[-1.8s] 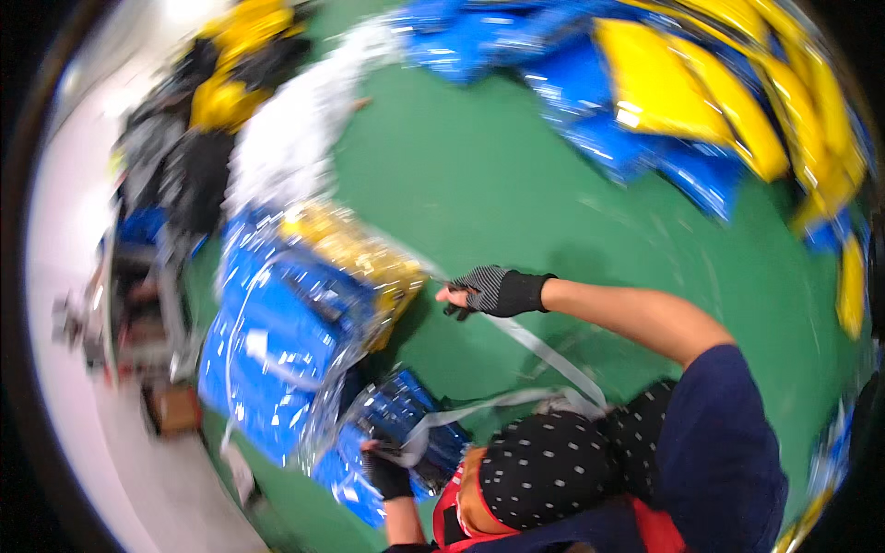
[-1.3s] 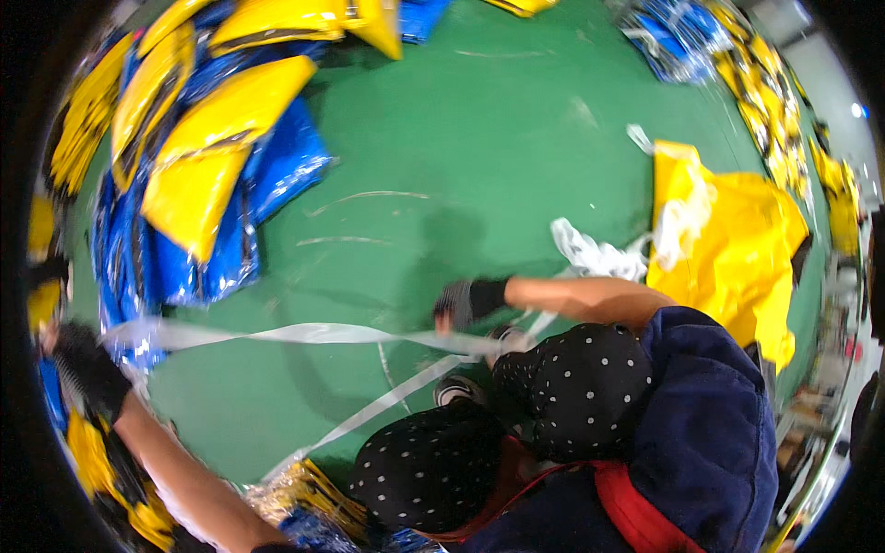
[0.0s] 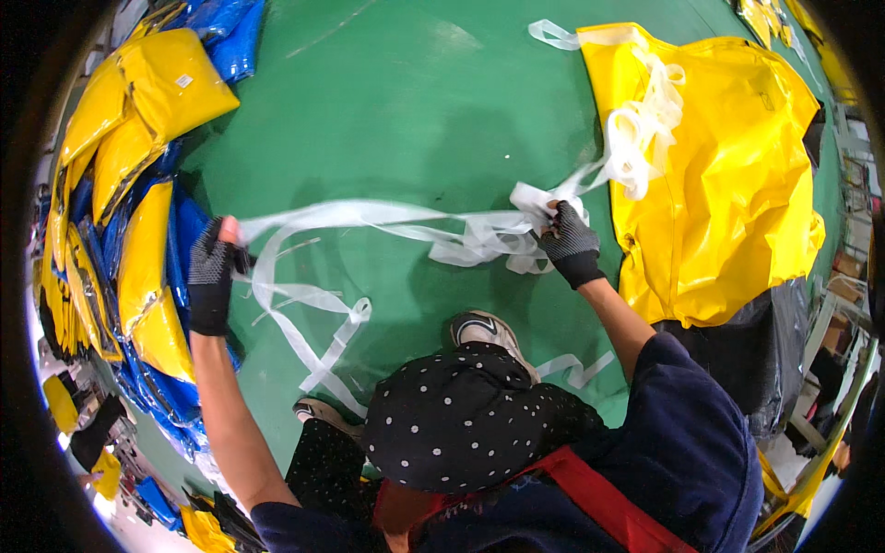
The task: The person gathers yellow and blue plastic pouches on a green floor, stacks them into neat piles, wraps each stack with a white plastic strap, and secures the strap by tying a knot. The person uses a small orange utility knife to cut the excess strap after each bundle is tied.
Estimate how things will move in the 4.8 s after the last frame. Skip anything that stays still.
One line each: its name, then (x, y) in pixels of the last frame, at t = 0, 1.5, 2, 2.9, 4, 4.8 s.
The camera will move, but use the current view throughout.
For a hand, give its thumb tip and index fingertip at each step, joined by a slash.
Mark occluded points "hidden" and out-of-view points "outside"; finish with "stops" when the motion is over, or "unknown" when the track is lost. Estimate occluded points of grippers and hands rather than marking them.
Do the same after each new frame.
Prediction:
white plastic strap: (373, 214) (264, 323) (262, 334) (300, 301) (252, 377) (252, 377)
yellow plastic pouch: (149, 276) (149, 276) (149, 276) (149, 276) (232, 345) (240, 329)
left hand: (235, 226)/(240, 240) (268, 435)/(248, 427) (255, 393)/(247, 391) (300, 384)/(273, 371) (268, 380)/(269, 364) (274, 336)/(255, 326)
right hand: (530, 228)/(544, 208) (377, 241)/(362, 224) (362, 218)/(365, 207) (389, 136)/(385, 130) (255, 295)/(250, 278) (280, 308)/(254, 275)

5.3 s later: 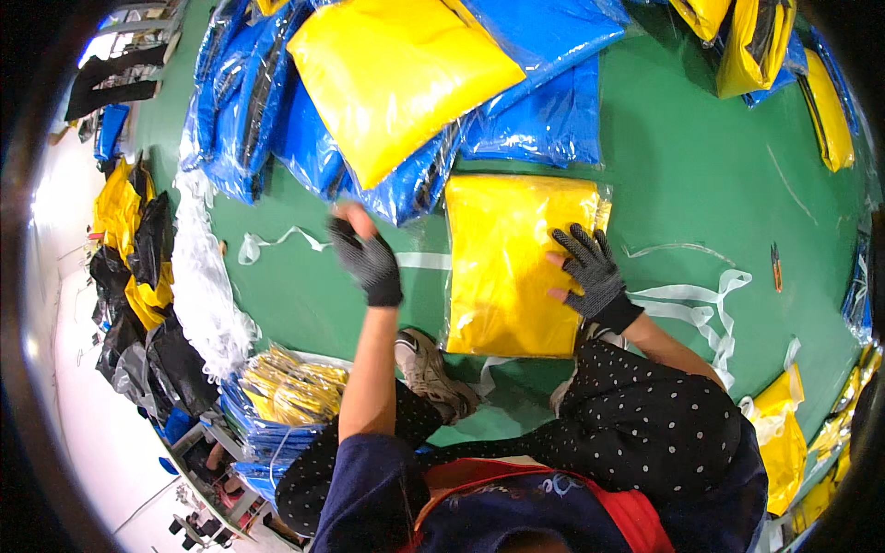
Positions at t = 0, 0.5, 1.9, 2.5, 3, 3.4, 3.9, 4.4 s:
yellow plastic pouch: (523, 265) (531, 300) (531, 300) hidden hidden hidden hidden hidden
yellow plastic pouch: (394, 80) (456, 138) (509, 244) (545, 244) (552, 249) stops
yellow plastic pouch: outside outside outside outside outside (697, 152) (619, 263) (665, 277)
yellow plastic pouch: (754, 44) (754, 44) (754, 44) (754, 44) (757, 8) (856, 250) (670, 182) (668, 134)
left hand: (375, 204)/(370, 192) (376, 213)/(384, 209) (465, 262)/(430, 218) (564, 213)/(545, 178) outside (639, 152)/(634, 137) (638, 115)/(640, 126) (615, 114)/(618, 119)
right hand: (557, 287)/(558, 252) (615, 99)/(552, 102) (550, 318)/(592, 273) (584, 304)/(607, 276) (752, 19)/(790, 39) (837, 319)/(840, 317) (741, 224)/(746, 225) (776, 200)/(757, 178)

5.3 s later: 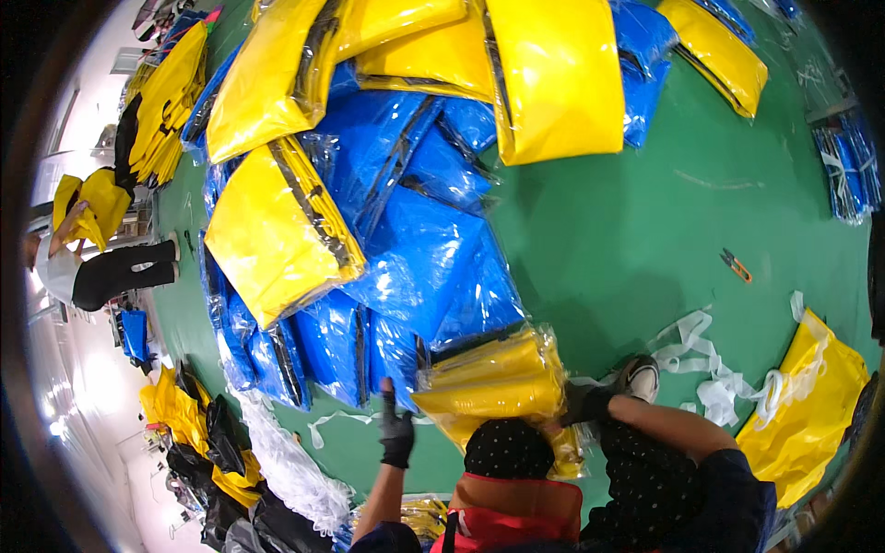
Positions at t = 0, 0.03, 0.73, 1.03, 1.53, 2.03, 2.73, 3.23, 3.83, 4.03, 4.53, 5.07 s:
yellow plastic pouch: (281, 228) (281, 228) (387, 273) (576, 255) (622, 255) (579, 306) (398, 524) (464, 492) (497, 457) (489, 462) (502, 428) (515, 383)
yellow plastic pouch: (556, 76) (556, 76) (526, 74) (737, 153) (625, 244) (556, 299) outside (469, 499) (505, 461) (496, 465) (509, 432) (519, 387)
left hand: (410, 405)/(378, 378) (396, 397)/(365, 374) (359, 334)/(348, 311) (523, 284)/(521, 264) (568, 234)/(563, 222) (443, 324)/(461, 308) (350, 535)/(364, 524) (433, 479)/(439, 468) (463, 460)/(461, 441) (460, 464)/(452, 444) (515, 418)/(488, 382) (527, 389)/(503, 362)
right hand: (562, 422)/(554, 394) (568, 420)/(560, 393) (587, 89)/(573, 87) (778, 214)/(757, 192) (671, 254)/(672, 234) (622, 300)/(604, 264) outside/(481, 547) (497, 514)/(515, 470) (550, 440)/(570, 406) (532, 464)/(581, 423) (536, 455)/(583, 416) (550, 411)/(576, 383)

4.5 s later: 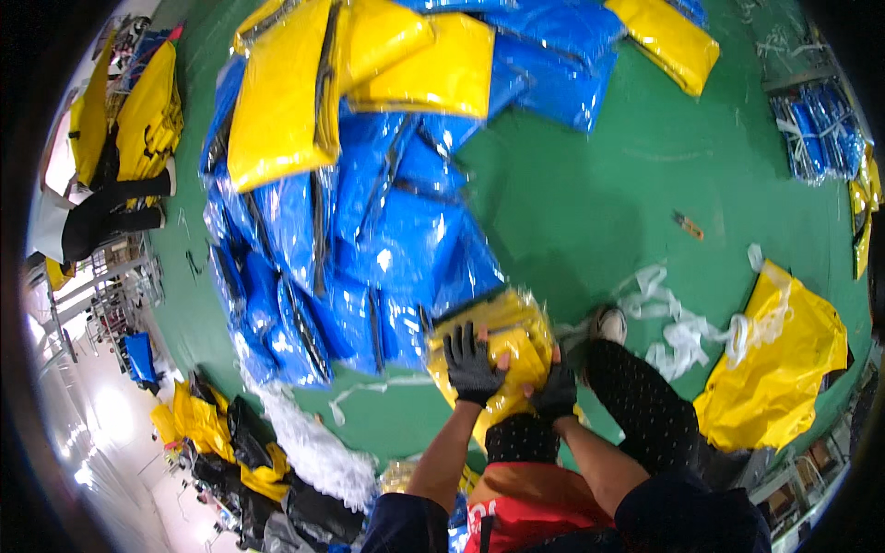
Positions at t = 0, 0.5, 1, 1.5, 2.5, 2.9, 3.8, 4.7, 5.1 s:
yellow plastic pouch: (495, 359) (502, 326) (502, 331) (502, 331) (502, 331) hidden hidden hidden hidden
yellow plastic pouch: (501, 362) (505, 328) (503, 334) (503, 334) (503, 334) hidden hidden hidden hidden
yellow plastic pouch: (283, 97) (283, 97) (282, 87) (407, 171) (579, 212) (516, 275) (499, 347) (499, 335) (497, 338)
yellow plastic pouch: (380, 39) (380, 39) (377, 20) (564, 159) (585, 222) (525, 282) (506, 354) hidden hidden
yellow plastic pouch: hidden (299, 2) (299, 2) (299, 2) (299, 2) (299, 2) (299, 2) (299, 2) (280, 26)
left hand: (505, 353)/(480, 326) (513, 331)/(491, 312) (295, 178)/(316, 165) (452, 282)/(464, 254) (555, 220)/(552, 211) (447, 313)/(449, 292) (514, 334)/(492, 308) (514, 303)/(498, 295) (512, 301)/(498, 293)
right hand: (526, 385)/(559, 349) (533, 349)/(553, 325) (387, 21)/(392, 30) (575, 258)/(571, 252) (610, 176)/(608, 162) (609, 256)/(591, 237) (547, 390)/(548, 362) (387, 43)/(397, 28) (313, 14)/outside

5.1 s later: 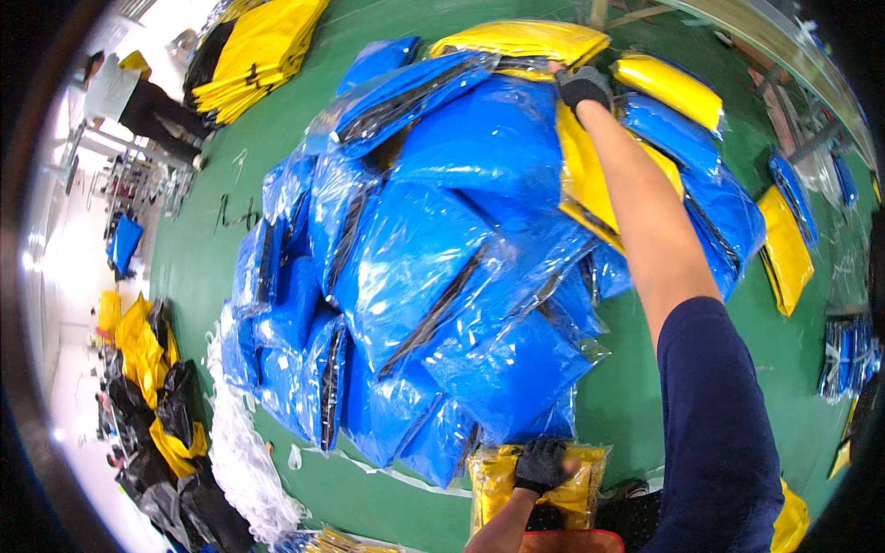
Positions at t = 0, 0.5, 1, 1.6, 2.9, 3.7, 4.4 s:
yellow plastic pouch: (521, 44) (693, 245) (752, 388) (752, 388) (602, 516) (609, 547) (589, 492)
yellow plastic pouch: (608, 180) (608, 180) (624, 186) (646, 431) (520, 538) (557, 541) (546, 499)
left hand: (575, 460)/(561, 444) (574, 452)/(563, 441) (618, 217)/(602, 218) (563, 446)/(560, 430) (440, 545)/(443, 527) (592, 535)/(592, 501) (560, 524)/(554, 488)
right hand: (557, 60)/(574, 57) (733, 364)/(728, 363) (600, 489)/(602, 486) (721, 430)/(731, 403) outside/(617, 526) outside/(635, 525) (558, 532)/(594, 516)

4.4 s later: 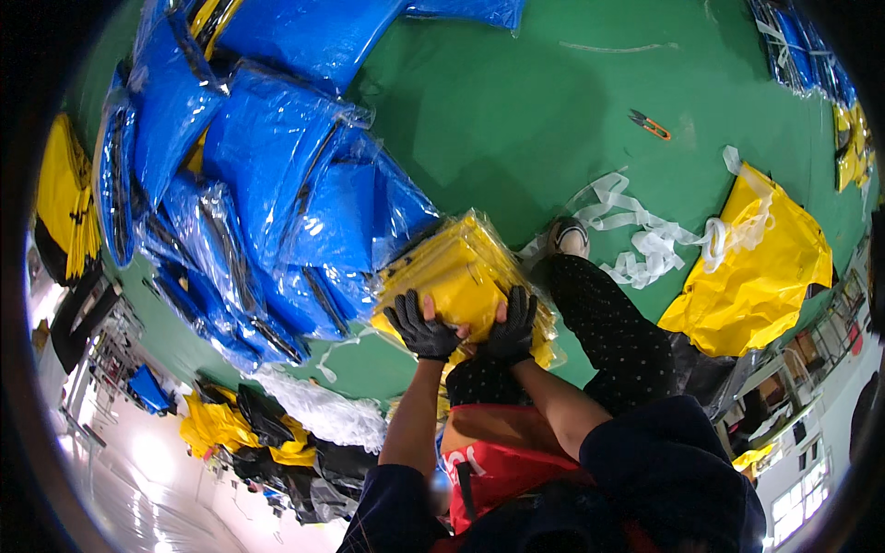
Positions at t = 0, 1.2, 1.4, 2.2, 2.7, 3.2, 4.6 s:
white plastic strap: (606, 205) (606, 205) (567, 224) (586, 201) (578, 209) (594, 168) (545, 279)
yellow plastic pouch: (459, 290) (450, 264) (452, 284) (458, 298) stops
left hand: (469, 318)/(427, 291) (433, 257)/(418, 242) (426, 263)/(412, 249) (407, 326)/(408, 319) (425, 308)/(426, 298) (426, 311)/(429, 305) (355, 370)/(360, 361)
right hand: (483, 322)/(504, 293) (486, 233)/(506, 220) (589, 184)/(619, 202) (569, 213)/(578, 213) (591, 205)/(595, 191) (786, 238)/(788, 232) (599, 236)/(597, 235)

